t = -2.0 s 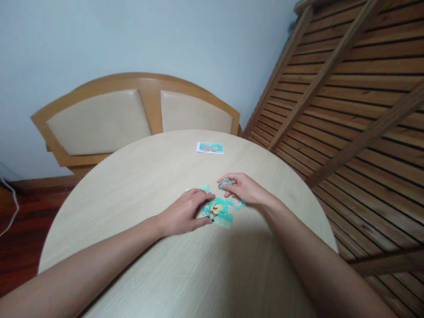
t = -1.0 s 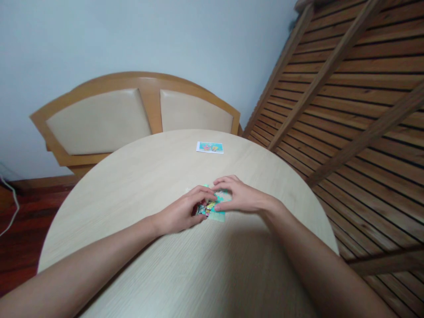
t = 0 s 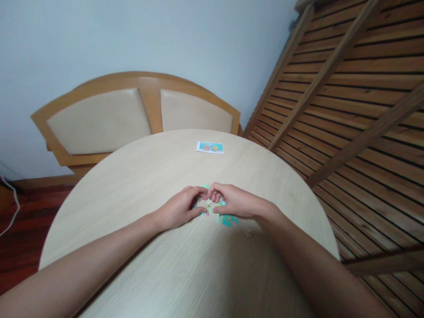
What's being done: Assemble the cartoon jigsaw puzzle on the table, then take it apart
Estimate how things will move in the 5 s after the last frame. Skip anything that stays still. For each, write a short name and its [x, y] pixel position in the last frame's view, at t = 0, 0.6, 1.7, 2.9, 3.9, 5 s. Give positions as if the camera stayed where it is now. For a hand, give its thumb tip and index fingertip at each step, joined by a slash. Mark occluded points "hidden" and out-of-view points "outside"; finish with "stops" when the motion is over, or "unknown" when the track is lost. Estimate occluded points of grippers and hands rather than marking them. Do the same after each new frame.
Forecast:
colorful jigsaw puzzle pieces: [213, 207] [216, 204] [210, 196] [205, 197] stops
left hand: [205, 207]/[209, 197] [205, 204]/[210, 199] [200, 201]/[207, 190] [200, 204]/[203, 186] [200, 197]/[205, 188] [189, 210]/[193, 192]
right hand: [216, 209]/[208, 199] [220, 214]/[214, 200] [222, 194]/[212, 193] [204, 202]/[200, 191] [205, 198]/[200, 192] [227, 210]/[222, 194]

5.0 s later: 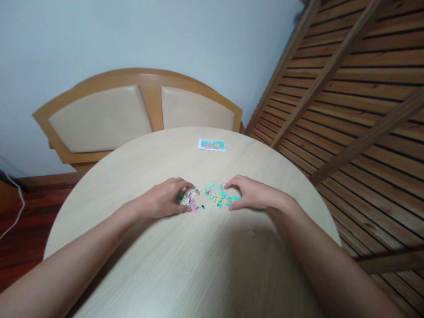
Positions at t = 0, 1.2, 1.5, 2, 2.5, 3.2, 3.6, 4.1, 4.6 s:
left hand: [191, 207]/[195, 189] [181, 211]/[185, 201] [187, 201]/[193, 199] [185, 192]/[193, 192] [194, 186]/[196, 188] [211, 201]/[210, 196] [203, 190]/[203, 193] [203, 197]/[203, 184] [202, 195]/[207, 189]
right hand: [229, 207]/[224, 191] [226, 200]/[226, 194] [224, 193]/[225, 198] [245, 211]/[243, 199] [227, 191]/[225, 194] [217, 189]/[211, 192] [212, 191]/[211, 191] [217, 199]/[215, 183] [222, 200]/[215, 195]

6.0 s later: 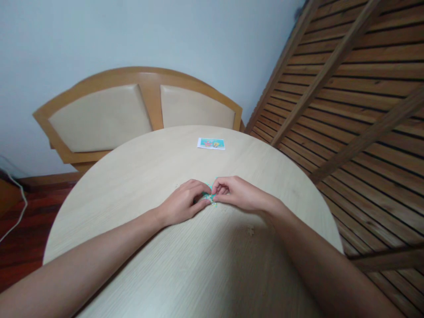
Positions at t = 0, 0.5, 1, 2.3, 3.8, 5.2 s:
colorful jigsaw puzzle pieces: [209, 197] [208, 196] [204, 195] [210, 195] [201, 197] [209, 193]
left hand: [211, 201]/[213, 196] [209, 194]/[211, 189] [206, 187]/[202, 187] [204, 198]/[208, 186] [193, 183]/[194, 178] [193, 178]/[196, 180]
right hand: [212, 200]/[213, 197] [209, 195]/[208, 192] [211, 197]/[208, 195] [212, 198]/[207, 189] [217, 189]/[208, 188] [237, 223]/[237, 182]

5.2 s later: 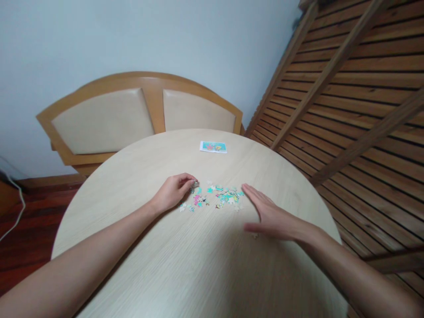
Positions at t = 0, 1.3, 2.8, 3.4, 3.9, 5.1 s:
colorful jigsaw puzzle pieces: [212, 196] [154, 165] [159, 164] [152, 164] [155, 163] [155, 163]
left hand: [197, 181]/[199, 183] [131, 146]/[150, 152] [202, 168]/[204, 160] [180, 159]/[177, 156] [186, 159]/[186, 159] [203, 174]/[203, 166]
right hand: [240, 226]/[240, 185] [145, 168]/[150, 159] [217, 168]/[216, 167] [218, 169]/[215, 168] [217, 170]/[216, 167] [217, 174]/[217, 164]

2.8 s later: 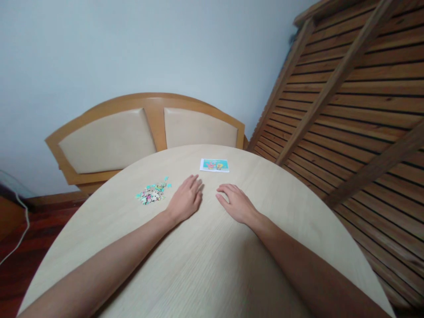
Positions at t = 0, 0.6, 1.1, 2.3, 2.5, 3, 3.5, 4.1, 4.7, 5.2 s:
colorful jigsaw puzzle pieces: [152, 193] [143, 194] [145, 195] [145, 195] [145, 195] [148, 191] [172, 193] [215, 204] [218, 206] [210, 206]
left hand: [200, 195]/[202, 184] [177, 184]/[175, 179] [182, 185]/[183, 183] [201, 202]/[201, 190] [187, 192]/[184, 182] [168, 185]/[161, 183] [185, 192]/[184, 185] [214, 192]/[218, 180] [215, 203]/[215, 189] [208, 207]/[212, 202]
right hand: [217, 195]/[216, 192] [217, 195]/[215, 193] [217, 197]/[216, 192] [217, 200]/[217, 187] [218, 200]/[217, 187] [218, 200]/[218, 187] [218, 199]/[218, 188] [226, 192]/[217, 187] [215, 210]/[209, 196] [214, 209]/[209, 202]

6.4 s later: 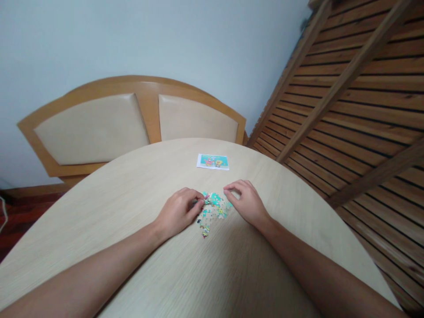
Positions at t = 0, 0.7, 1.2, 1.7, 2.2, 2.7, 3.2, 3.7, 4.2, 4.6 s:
left hand: [202, 201]/[204, 202] [197, 195]/[199, 196] [191, 192]/[192, 193] [191, 192]/[194, 192] [207, 206]/[215, 199] [206, 208]/[213, 205] [206, 209]/[213, 210] [207, 211]/[214, 209] [205, 205]/[212, 202] [198, 195]/[202, 191]
right hand: [225, 191]/[223, 192] [227, 188]/[225, 191] [225, 192]/[223, 190] [215, 204]/[207, 198] [215, 206]/[208, 200] [217, 201]/[210, 200] [221, 194]/[214, 188] [221, 197]/[212, 196] [216, 203]/[210, 196] [213, 211]/[203, 200]

